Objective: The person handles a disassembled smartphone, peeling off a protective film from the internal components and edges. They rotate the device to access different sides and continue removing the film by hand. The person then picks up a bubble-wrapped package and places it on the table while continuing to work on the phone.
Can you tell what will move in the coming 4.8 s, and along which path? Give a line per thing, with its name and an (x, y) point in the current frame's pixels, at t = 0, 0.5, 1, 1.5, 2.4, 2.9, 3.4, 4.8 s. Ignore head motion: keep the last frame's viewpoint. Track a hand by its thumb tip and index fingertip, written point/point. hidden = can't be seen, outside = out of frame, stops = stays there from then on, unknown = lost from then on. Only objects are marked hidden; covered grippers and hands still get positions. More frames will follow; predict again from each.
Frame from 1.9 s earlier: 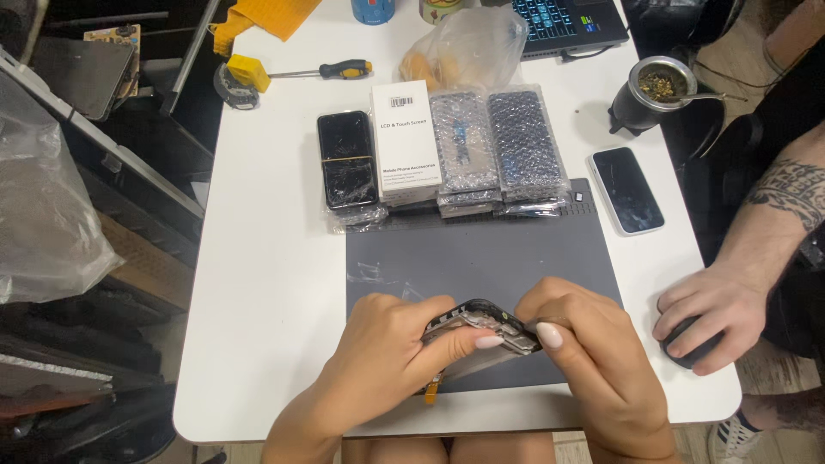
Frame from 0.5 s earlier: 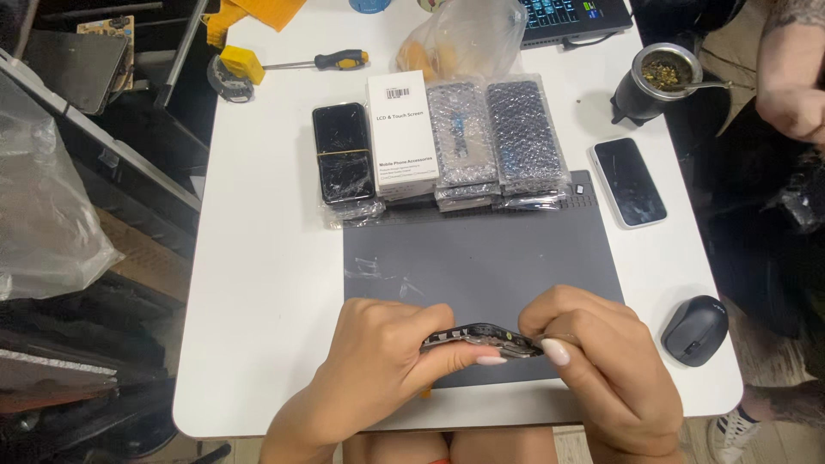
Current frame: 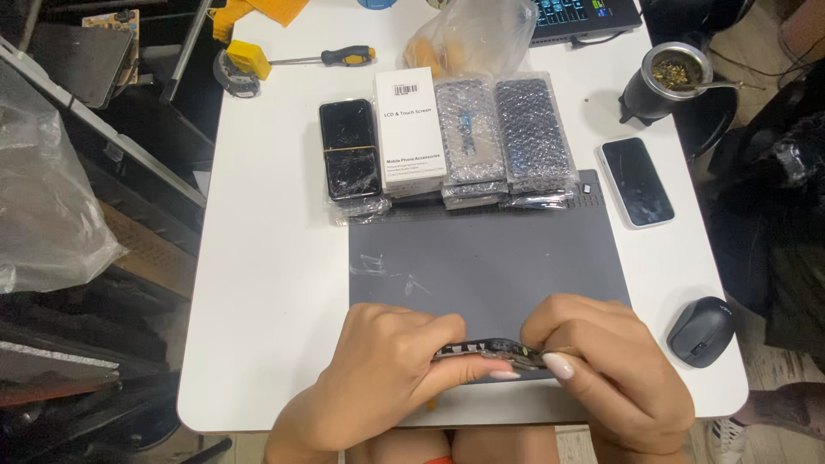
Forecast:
phone screen assembly with handwritten label: (487, 352) (478, 336) (491, 340) (496, 346) (497, 343) (504, 345) (499, 337) (522, 392)
metal pry pick: hidden hidden (581, 347) hidden hidden hidden hidden (656, 427)
left hand: (502, 369)/(428, 361) (500, 355)/(426, 349) (501, 360)/(431, 344) (508, 369)/(446, 352) (510, 361)/(446, 353) (524, 366)/(460, 350) (518, 354)/(442, 348) (523, 415)/(482, 367)
right hand: (554, 353)/(557, 376) (537, 340)/(546, 354) (588, 347)/(572, 363) (575, 357)/(561, 363) (575, 350)/(564, 354) (556, 347)/(553, 352) (565, 340)/(567, 349) (636, 430)/(604, 404)

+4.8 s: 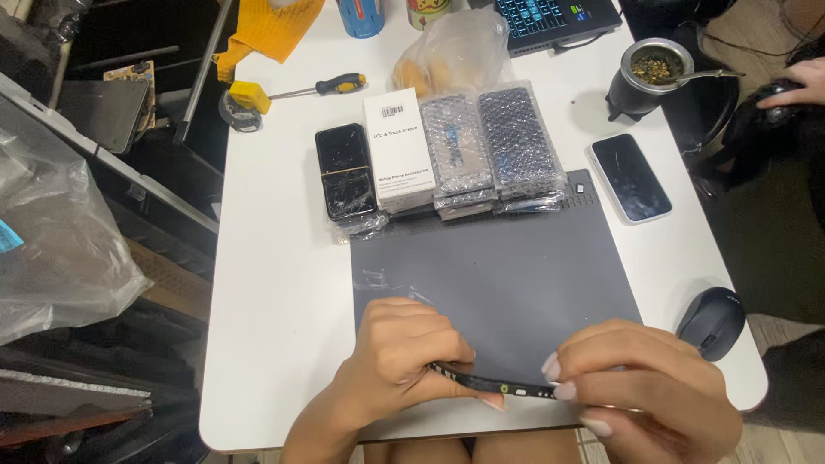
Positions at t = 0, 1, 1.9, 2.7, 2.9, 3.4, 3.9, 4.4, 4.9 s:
phone screen assembly with handwritten label: (492, 384) (478, 296) (396, 268) (418, 293) (418, 294) (429, 302) (456, 324) (409, 307) (469, 336)
metal pry pick: (611, 407) hidden (454, 395) (461, 355) (461, 355) (475, 343) (524, 314) (565, 279) (605, 244)
left hand: (496, 407)/(459, 365) (443, 305)/(416, 299) (373, 229)/(384, 201) (402, 252)/(407, 224) (403, 256)/(408, 225) (417, 271)/(414, 235) (444, 296)/(440, 260) (397, 273)/(393, 239) (465, 307)/(464, 274)
right hand: (591, 411)/(566, 390) (562, 275)/(559, 275) (457, 390)/(457, 382) (460, 363)/(503, 386) (457, 364)/(486, 381) (472, 348)/(473, 387) (515, 318)/(511, 352) (468, 377)/(461, 404) (625, 230)/(582, 285)

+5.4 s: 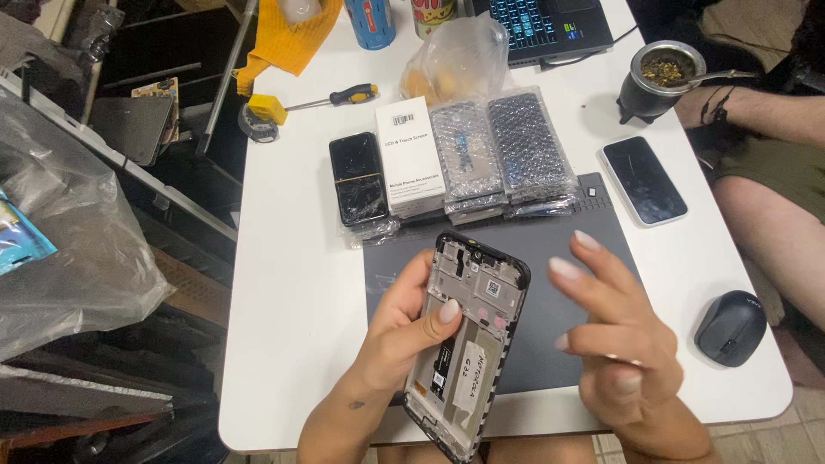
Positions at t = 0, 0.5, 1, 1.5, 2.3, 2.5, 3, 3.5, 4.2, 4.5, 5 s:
phone screen assembly with handwritten label: (465, 345) (392, 270) (419, 276) (464, 277) (505, 246) (503, 248) (265, 239) (273, 332) (271, 342) (265, 352) (258, 371)
metal pry pick: (623, 360) hidden hidden hidden hidden hidden (476, 286) stops
bubble-wrap sleeve with barcode sticker: (528, 142) (528, 142) (528, 142) (528, 142) (528, 142) (528, 142) (528, 142) (528, 142) (528, 142) (526, 146) (558, 157)
left hand: (455, 307)/(464, 263) (360, 232)/(370, 202) (391, 267)/(378, 242) (457, 285)/(440, 270) (524, 262)/(519, 251) (526, 275)/(531, 238) (293, 247)/(300, 237) (301, 335)/(252, 343) (295, 341)/(245, 349) (287, 353)/(237, 358) (280, 376)/(228, 385)
right hand: (636, 375)/(570, 341) outside (539, 267)/(526, 260) (489, 257)/(483, 237) (529, 237)/(518, 234) (524, 238)/(522, 237) (539, 233)/(521, 252) (499, 254)/(491, 273) (549, 223)/(572, 198) (500, 208)/(530, 172) (605, 197)/(600, 192)

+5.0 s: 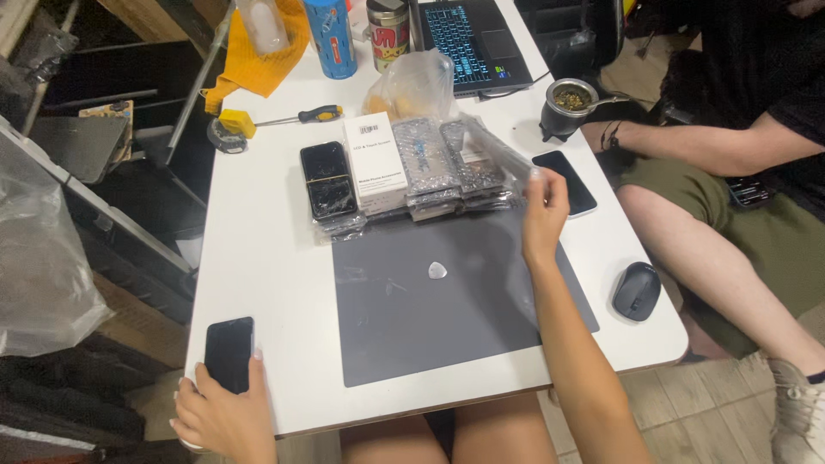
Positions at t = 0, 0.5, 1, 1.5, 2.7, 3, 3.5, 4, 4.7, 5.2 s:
metal pry pick: (437, 271) (437, 271) (437, 271) (437, 271) (437, 271) (437, 271) (437, 271) (433, 283) (434, 262) (436, 238)
bubble-wrap sleeve with barcode sticker: (500, 155) (539, 233) (466, 237) (463, 232) (458, 154) (549, 270) (491, 220) stops
phone screen assembly with pink stickers and film: hidden hidden hidden (462, 233) (389, 248) (349, 286) (334, 286) (381, 245) (393, 267) (383, 238)
left hand: (256, 359)/(202, 369) (277, 335)/(261, 328) (417, 243)/(412, 225) (423, 250)/(425, 249) (347, 222)/(364, 223) (320, 230)/(342, 257) (305, 231)/(331, 258) (322, 220)/(343, 230) (333, 221)/(346, 252) (346, 173)/(351, 176)
right hand: (537, 175)/(533, 174) (573, 203)/(544, 223) (516, 207)/(507, 205) (523, 213)/(519, 187) (500, 224)/(502, 192) (524, 219)/(517, 217) (555, 221)/(558, 204) (433, 281)/(442, 264) (435, 253)/(439, 259) (433, 235)/(428, 248)

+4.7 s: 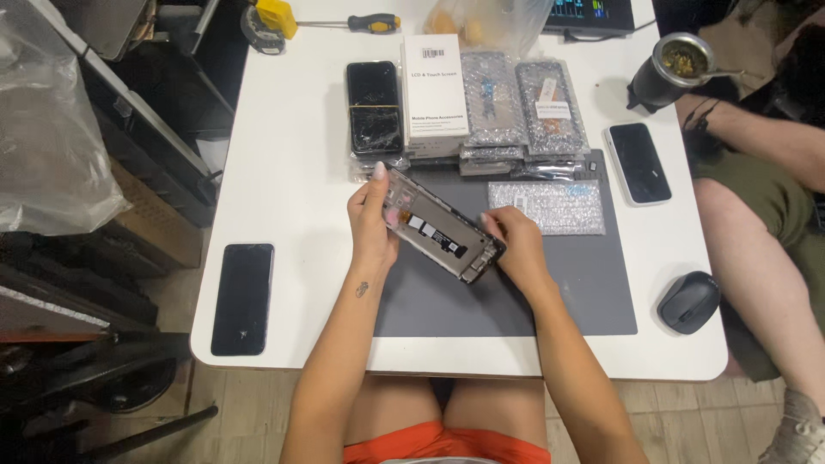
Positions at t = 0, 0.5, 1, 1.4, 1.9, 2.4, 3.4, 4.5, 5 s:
metal pry pick: (488, 231) (509, 212) (575, 186) (542, 179) (538, 188) hidden hidden hidden hidden
phone screen assembly with pink stickers and film: (438, 226) (455, 200) (490, 170) (515, 174) (507, 181) (503, 181) (504, 178) (516, 180) (513, 178)
left hand: (388, 164)/(395, 202) (437, 110)/(434, 115) (500, 145)/(535, 131) (525, 167)/(543, 148) (516, 162)/(542, 168) (514, 161)/(536, 195) (520, 190)/(524, 194) (526, 189)/(542, 141) (519, 193)/(533, 146)
right hand: (483, 216)/(485, 224) (512, 207)/(500, 220) (588, 183)/(569, 188) (553, 179)/(549, 191) (544, 190)/(543, 202) (542, 200)/(556, 194) (554, 185)/(561, 185) (553, 189)/(561, 187) (543, 190)/(547, 193)

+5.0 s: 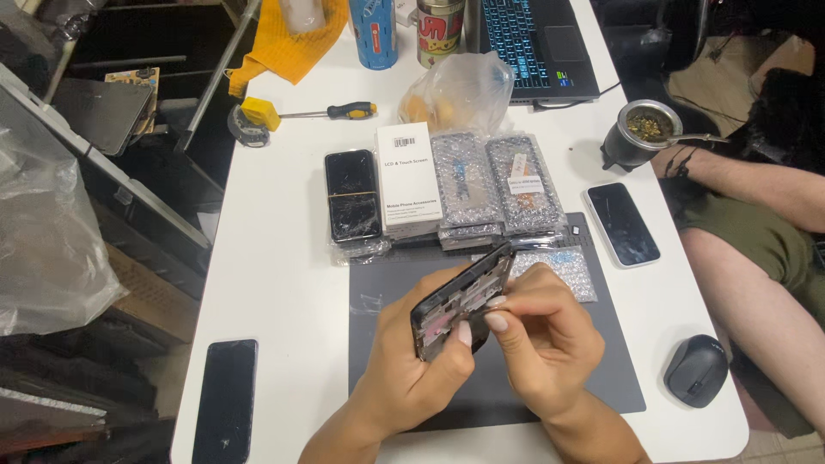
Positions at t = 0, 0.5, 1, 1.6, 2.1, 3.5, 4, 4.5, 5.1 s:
metal pry pick: hidden hidden hidden (533, 326) (519, 314) hidden hidden hidden (582, 403)
phone screen assembly with pink stickers and film: (463, 304) (455, 305) (451, 306) (454, 303) (442, 316) (469, 318) (485, 330) (496, 369) (496, 373)
left hand: (466, 328)/(478, 274) (472, 323)/(479, 285) (475, 321)/(492, 298) (501, 315)/(493, 280) (504, 326)/(493, 290) (495, 312)/(501, 304) (516, 350)/(502, 337) (506, 358)/(500, 348) (487, 352)/(497, 342)
right hand: (496, 313)/(502, 313) (515, 307)/(522, 306) (510, 310)/(518, 305) (552, 326)/(563, 325) (538, 308)/(544, 315) (539, 298)/(549, 301) (570, 322)/(562, 329) (591, 374)/(578, 352) (577, 358)/(576, 363)

